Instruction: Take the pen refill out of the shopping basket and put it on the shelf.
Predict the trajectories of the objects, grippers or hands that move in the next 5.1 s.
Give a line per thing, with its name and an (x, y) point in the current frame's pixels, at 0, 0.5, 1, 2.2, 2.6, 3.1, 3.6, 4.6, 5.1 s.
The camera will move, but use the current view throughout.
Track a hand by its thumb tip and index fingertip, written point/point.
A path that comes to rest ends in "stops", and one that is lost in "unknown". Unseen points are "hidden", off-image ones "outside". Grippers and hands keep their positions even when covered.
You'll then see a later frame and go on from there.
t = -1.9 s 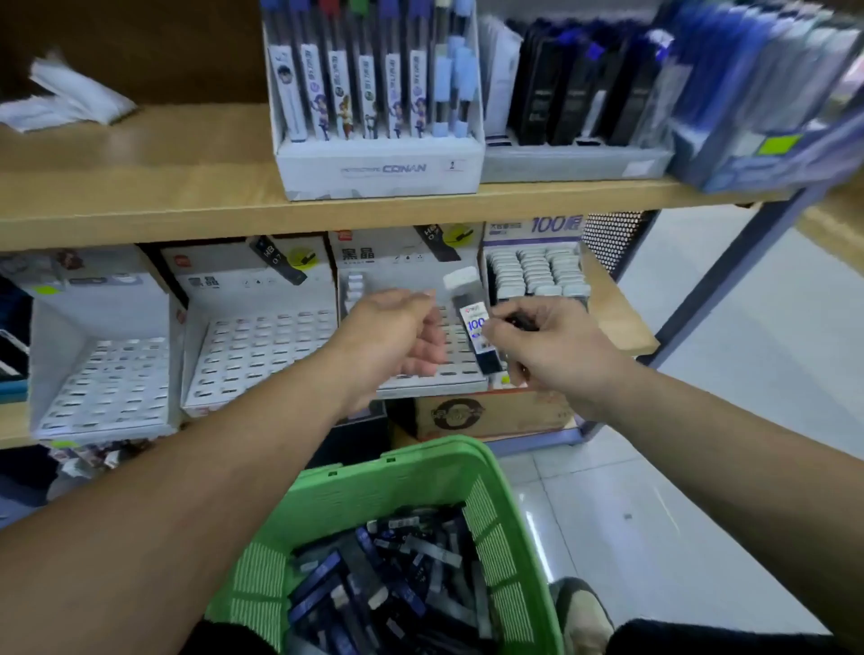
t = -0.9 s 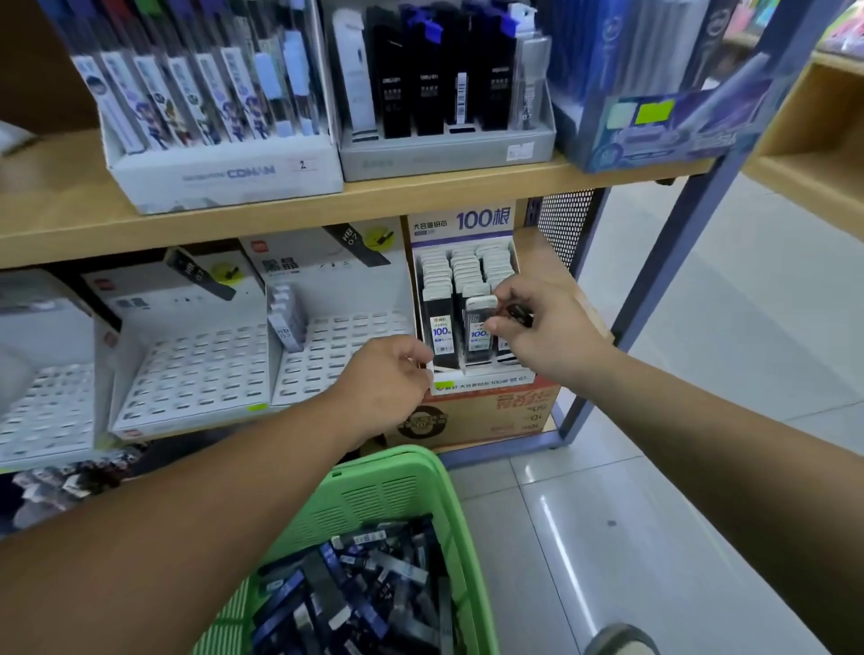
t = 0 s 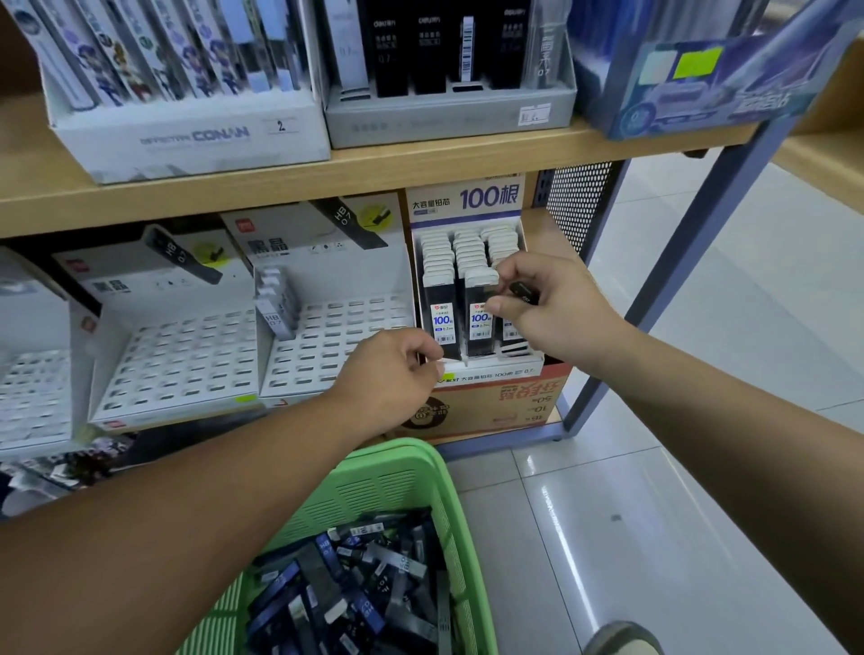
small black HB refill case: (524, 292) (523, 308) (537, 310) (169, 332) (125, 317) (139, 329) (122, 338) (130, 340) (130, 340)
white slotted display tray: (175, 331) (175, 331) (175, 331) (175, 331) (175, 331) (207, 352) (227, 360) (220, 338) (206, 342)
left hand: (439, 361)/(442, 357) (438, 360)/(441, 357) (536, 336)/(524, 349) (125, 390)/(136, 391) (125, 441)/(131, 449) (114, 434)/(115, 404) (115, 434)/(108, 406) (128, 457)/(102, 464) (294, 651)/outside
right hand: (490, 299)/(499, 295) (493, 311)/(506, 307) (544, 242)/(500, 273) (168, 325)/(173, 318) (122, 307)/(122, 303) (128, 323)/(136, 321) (115, 331)/(114, 328) (104, 469)/(166, 483) (337, 610)/(362, 610)

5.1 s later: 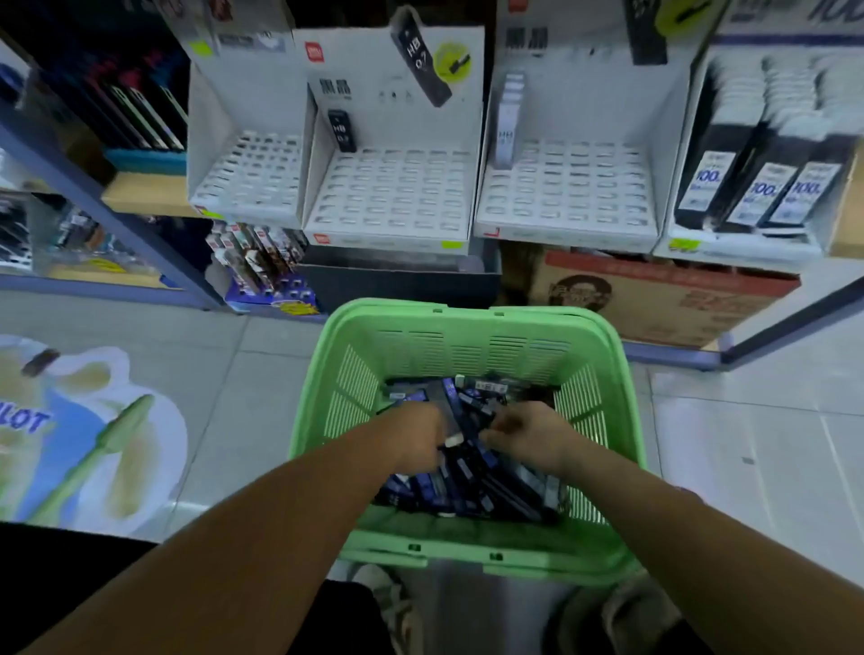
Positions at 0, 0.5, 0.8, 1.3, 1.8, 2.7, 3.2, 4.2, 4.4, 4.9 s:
slim grey HB refill case: hidden hidden hidden hidden (488, 400) (501, 373) (505, 287) (513, 114) (506, 114) (507, 105)
slim grey HB refill case: hidden hidden hidden hidden hidden (490, 359) (540, 144) (453, 134) (456, 137) (481, 126)
wide white-capped 100-lead refill case: (444, 412) (444, 412) (444, 412) (439, 401) (427, 391) (447, 295) (476, 106) (415, 138) stops
slim blue HB refill case: hidden hidden hidden hidden hidden (392, 386) (404, 186) (382, 200) (383, 199) (395, 195)
slim blue HB refill case: hidden hidden hidden hidden hidden (385, 389) (395, 181) (377, 197) (378, 196) (390, 192)
left hand: (437, 453)/(426, 454) (432, 438)/(390, 412) (444, 439)/(409, 406) (461, 421)/(420, 395) (441, 425)/(437, 414) (486, 311)/(451, 324) (532, 152)/(509, 178) (443, 179)/(446, 193) (450, 182)/(443, 190) (454, 157)/(450, 169)
right hand: (478, 436)/(496, 445) (502, 416)/(515, 410) (498, 427)/(509, 423) (481, 437)/(507, 426) (485, 417)/(505, 416) (513, 386)/(506, 378) (550, 126)/(558, 91) (517, 135)/(517, 103) (516, 123)/(519, 88) (509, 122)/(482, 83)

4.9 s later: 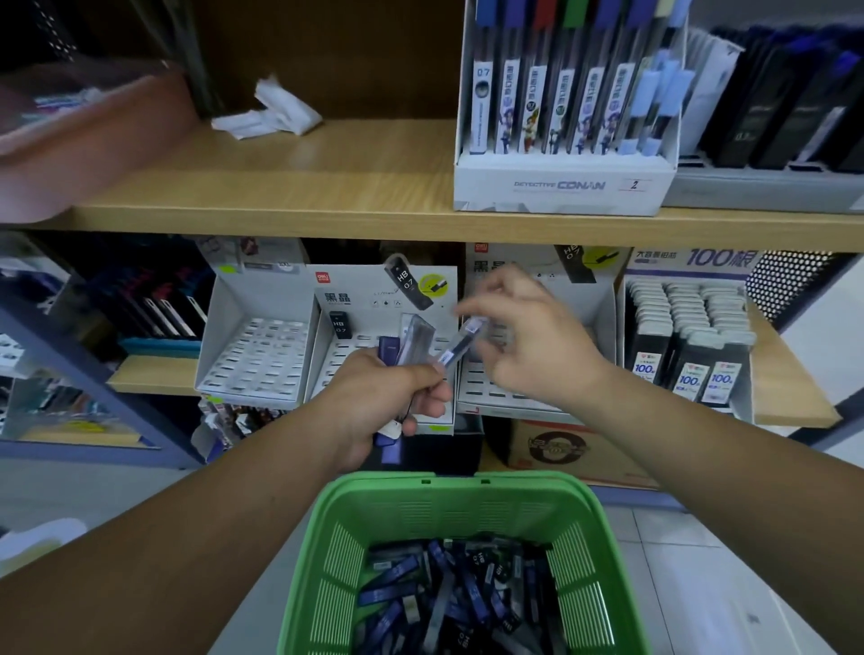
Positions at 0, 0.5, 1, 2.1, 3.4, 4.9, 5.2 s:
slim grey HB refill case: (459, 344) (499, 337) (488, 337) (491, 338) (479, 350) stops
wide white-capped 100-lead refill case: (412, 358) (419, 369) (419, 377) (443, 368) (471, 387) (744, 369) (741, 374)
slim grey HB refill case: hidden (412, 335) (405, 344) (415, 343) (428, 336) (660, 381) (659, 382)
slim blue HB refill case: (390, 401) (399, 392) (385, 397) (389, 392) (394, 381) (606, 421) (603, 422)
slim blue HB refill case: (386, 398) (395, 389) (381, 394) (385, 389) (390, 383) (602, 419) (600, 420)
left hand: (439, 370)/(436, 376) (437, 371)/(437, 375) (437, 363)/(434, 380) (449, 360)/(438, 382) (464, 359)/(449, 374) (652, 407)/(649, 399) (649, 408)/(646, 401)
right hand: (481, 340)/(458, 315) (496, 354)/(505, 352) (485, 348)/(496, 350) (494, 323)/(501, 308) (495, 335)/(485, 331) (743, 381)/(766, 380) (739, 386)/(763, 387)

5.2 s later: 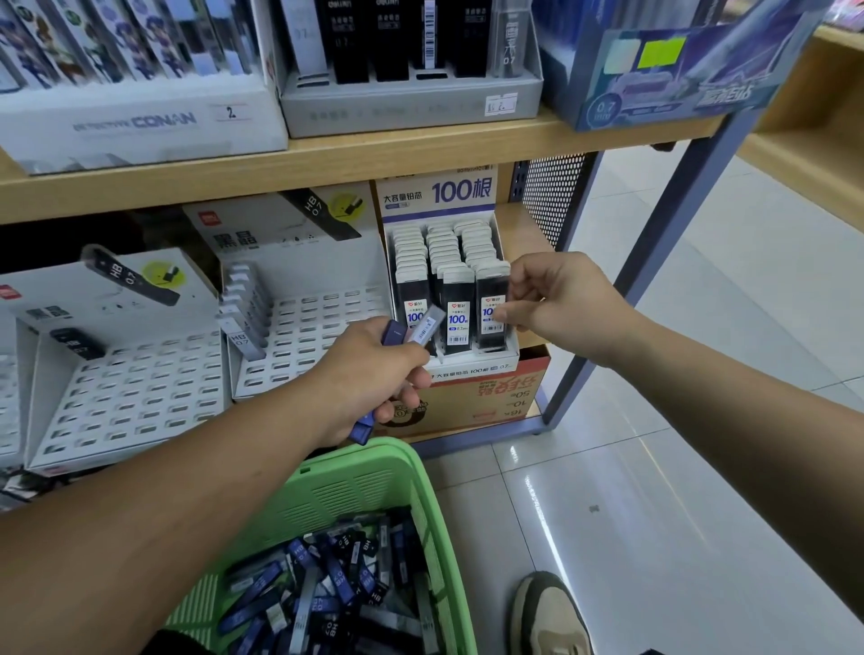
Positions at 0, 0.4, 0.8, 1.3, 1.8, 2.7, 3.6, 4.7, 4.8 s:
slim grey HB refill case: (424, 328) (435, 350) (434, 353) (421, 342) (338, 313) (247, 350) stops
slim blue HB refill case: (378, 382) (388, 393) (382, 389) (361, 376) (243, 380) (169, 408) (287, 293) (286, 281) (287, 280)
slim blue HB refill case: (374, 381) (384, 393) (378, 389) (358, 373) (242, 369) (158, 415) (176, 417) (218, 362) (211, 362)
left hand: (418, 357)/(418, 350) (424, 371)/(428, 372) (422, 371)/(426, 368) (413, 356)/(411, 346) (272, 319)/(283, 340) (170, 371)/(196, 373) (180, 344)/(198, 377) (197, 381)/(208, 390) (192, 374)/(196, 382)
right hand: (495, 315)/(514, 310) (500, 327)/(508, 320) (492, 319)/(506, 289) (440, 340)/(439, 307) (338, 342)/(344, 340) (245, 372)/(251, 371) (290, 319)/(288, 320) (282, 301)/(287, 301) (284, 302)/(288, 302)

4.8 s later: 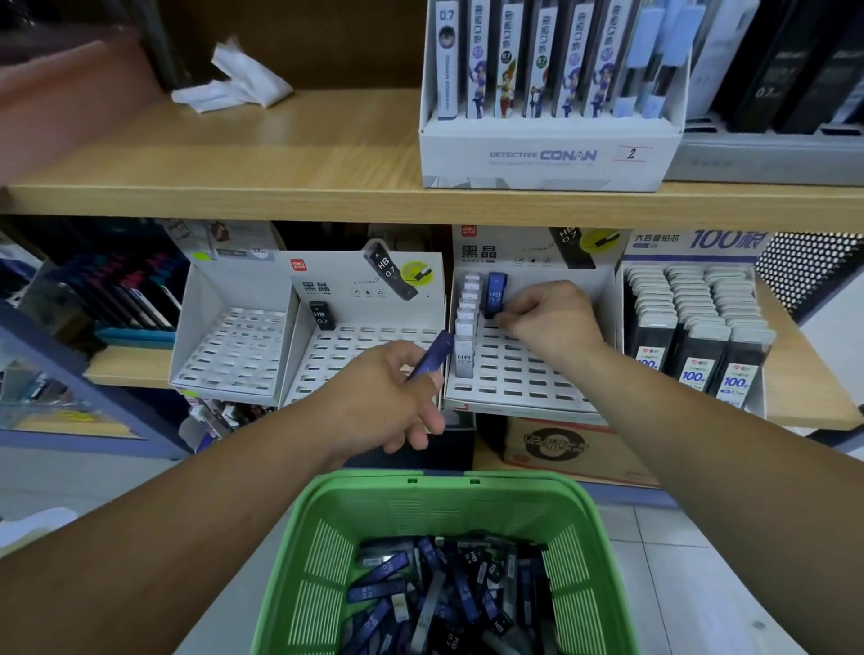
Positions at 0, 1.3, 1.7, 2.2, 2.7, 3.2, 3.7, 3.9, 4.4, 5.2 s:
slim blue HB refill case: (431, 359) (484, 351) (504, 302) (492, 303) stops
pair of grey refill cases: hidden hidden hidden hidden hidden hidden hidden hidden (497, 583) (509, 610)
left hand: (438, 372)/(434, 379) (459, 331)/(453, 300) (455, 374)/(461, 365) (449, 389)/(450, 375) (411, 529)/(409, 529) (407, 642)/(404, 628) outside/(401, 599) outside/(408, 600) (414, 633)/(388, 599) outside/(388, 603)
right hand: (496, 317)/(501, 318) (496, 378)/(493, 369) (495, 328)/(509, 321) (485, 330)/(495, 322) (471, 532)/(529, 558) outside/(508, 605) outside/(501, 598) (476, 652)/(497, 590) (485, 604)/(498, 581) (510, 653)/(505, 627)

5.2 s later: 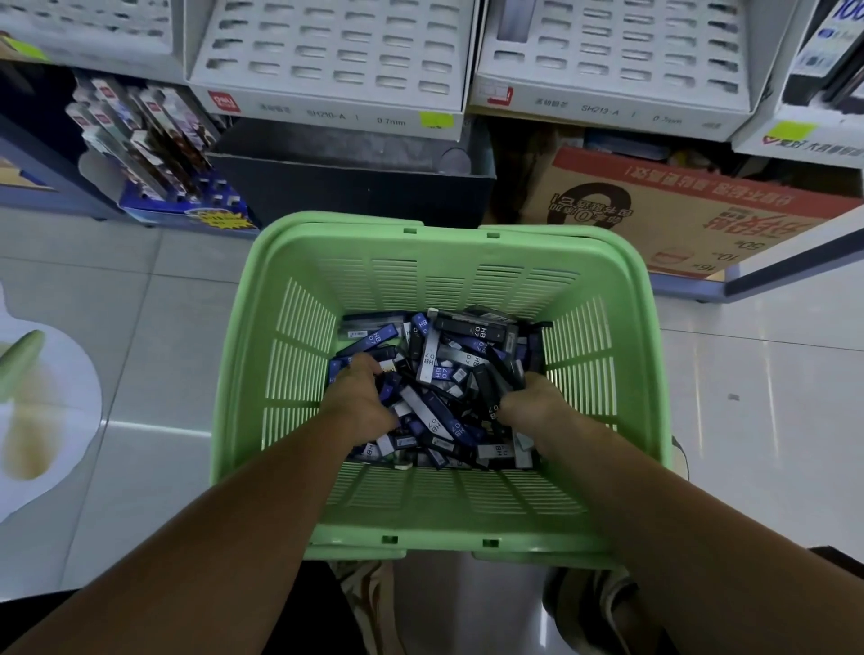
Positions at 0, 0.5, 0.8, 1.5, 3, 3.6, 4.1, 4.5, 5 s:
bunch of blue, black and grey refill cases: hidden hidden (373, 386) (373, 387) (391, 344) (374, 119) (431, 106) (371, 73) (264, 48)
pair of grey refill cases: (508, 378) (481, 381) (484, 382) (519, 362) (535, 340) (603, 131) (620, 92) (558, 64) (454, 10)
slim grey refill case: hidden hidden hidden (536, 414) (616, 394) (686, 320) (799, 201) (748, 182) outside
left hand: (394, 422)/(377, 372) (382, 412)/(370, 391) (424, 421)/(369, 364) (390, 382)/(402, 366) (433, 335)/(428, 317) (606, 0)/(556, 19) (588, 25)/(572, 41) outside outside
right hand: (504, 413)/(501, 393) (482, 402)/(482, 371) (478, 402)/(478, 377) (509, 379)/(514, 363) (520, 348)/(521, 359) (597, 244)/(585, 230) (633, 152)/(596, 151) (607, 100)/(591, 129) (672, 74)/(671, 22)

